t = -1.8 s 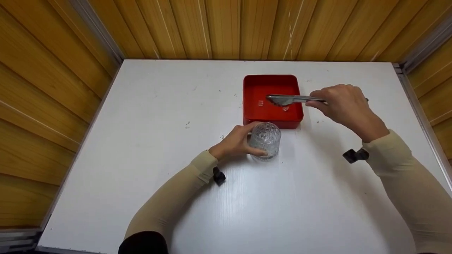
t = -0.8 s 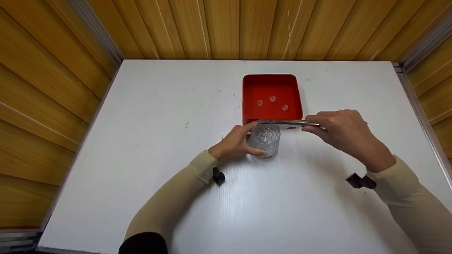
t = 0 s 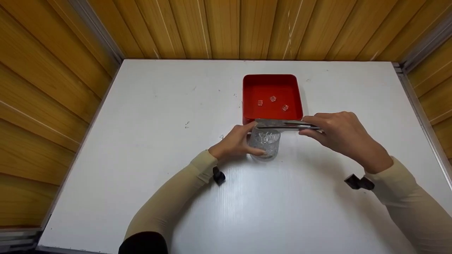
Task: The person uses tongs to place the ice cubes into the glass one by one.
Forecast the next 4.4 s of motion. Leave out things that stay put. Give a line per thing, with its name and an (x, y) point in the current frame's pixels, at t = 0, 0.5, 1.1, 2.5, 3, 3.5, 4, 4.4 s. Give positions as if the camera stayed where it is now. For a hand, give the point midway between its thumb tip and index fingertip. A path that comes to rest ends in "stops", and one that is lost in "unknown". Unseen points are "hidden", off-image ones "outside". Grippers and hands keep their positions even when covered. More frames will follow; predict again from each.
metal tongs: (291, 125) (290, 123) (295, 104) (297, 92) (296, 92) (296, 92) (297, 92) (298, 97)
right hand: (305, 131) (304, 129) (307, 112) (307, 100) (306, 101) (306, 101) (307, 100) (309, 105)

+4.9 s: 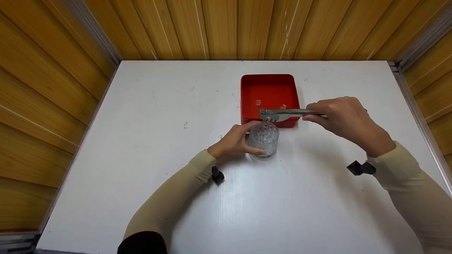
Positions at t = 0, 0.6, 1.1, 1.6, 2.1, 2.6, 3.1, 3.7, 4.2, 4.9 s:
metal tongs: (295, 113) (293, 126) (292, 127) (291, 120) (288, 102) (284, 94) (282, 94) stops
right hand: (309, 119) (309, 133) (308, 133) (306, 127) (298, 107) (295, 101) (292, 98) stops

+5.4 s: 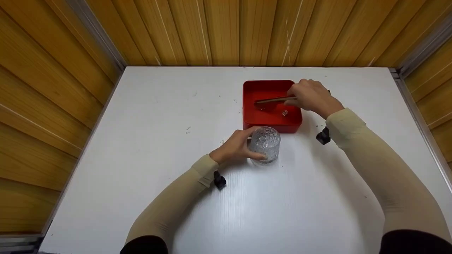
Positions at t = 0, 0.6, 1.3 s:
metal tongs: (283, 99) (286, 100) (292, 105)
right hand: (292, 107) (294, 108) (303, 114)

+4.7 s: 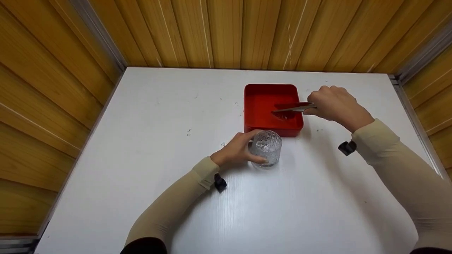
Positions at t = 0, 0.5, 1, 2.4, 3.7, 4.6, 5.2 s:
metal tongs: (302, 107) (302, 107) (302, 109) (303, 108) (301, 114) (295, 134) (293, 138)
right hand: (312, 116) (311, 116) (311, 117) (313, 117) (314, 124) (309, 145) (308, 147)

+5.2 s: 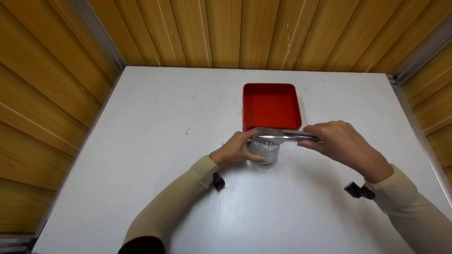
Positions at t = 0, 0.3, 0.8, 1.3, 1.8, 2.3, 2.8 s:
metal tongs: (291, 136) (291, 136) (290, 136) (297, 124) (311, 109) (323, 101) (332, 101)
right hand: (306, 146) (306, 147) (305, 146) (309, 134) (322, 118) (331, 109) (340, 109)

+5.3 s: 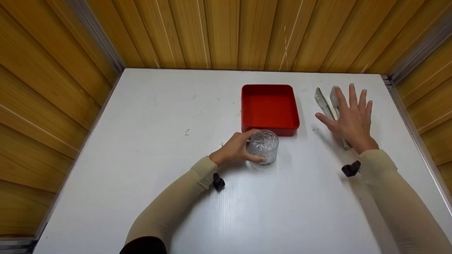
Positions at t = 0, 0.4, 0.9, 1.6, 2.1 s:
clear textured glass: (263, 147) (263, 148) (259, 150) (216, 136) (206, 110)
left hand: (268, 150) (268, 149) (265, 152) (221, 136) (210, 111)

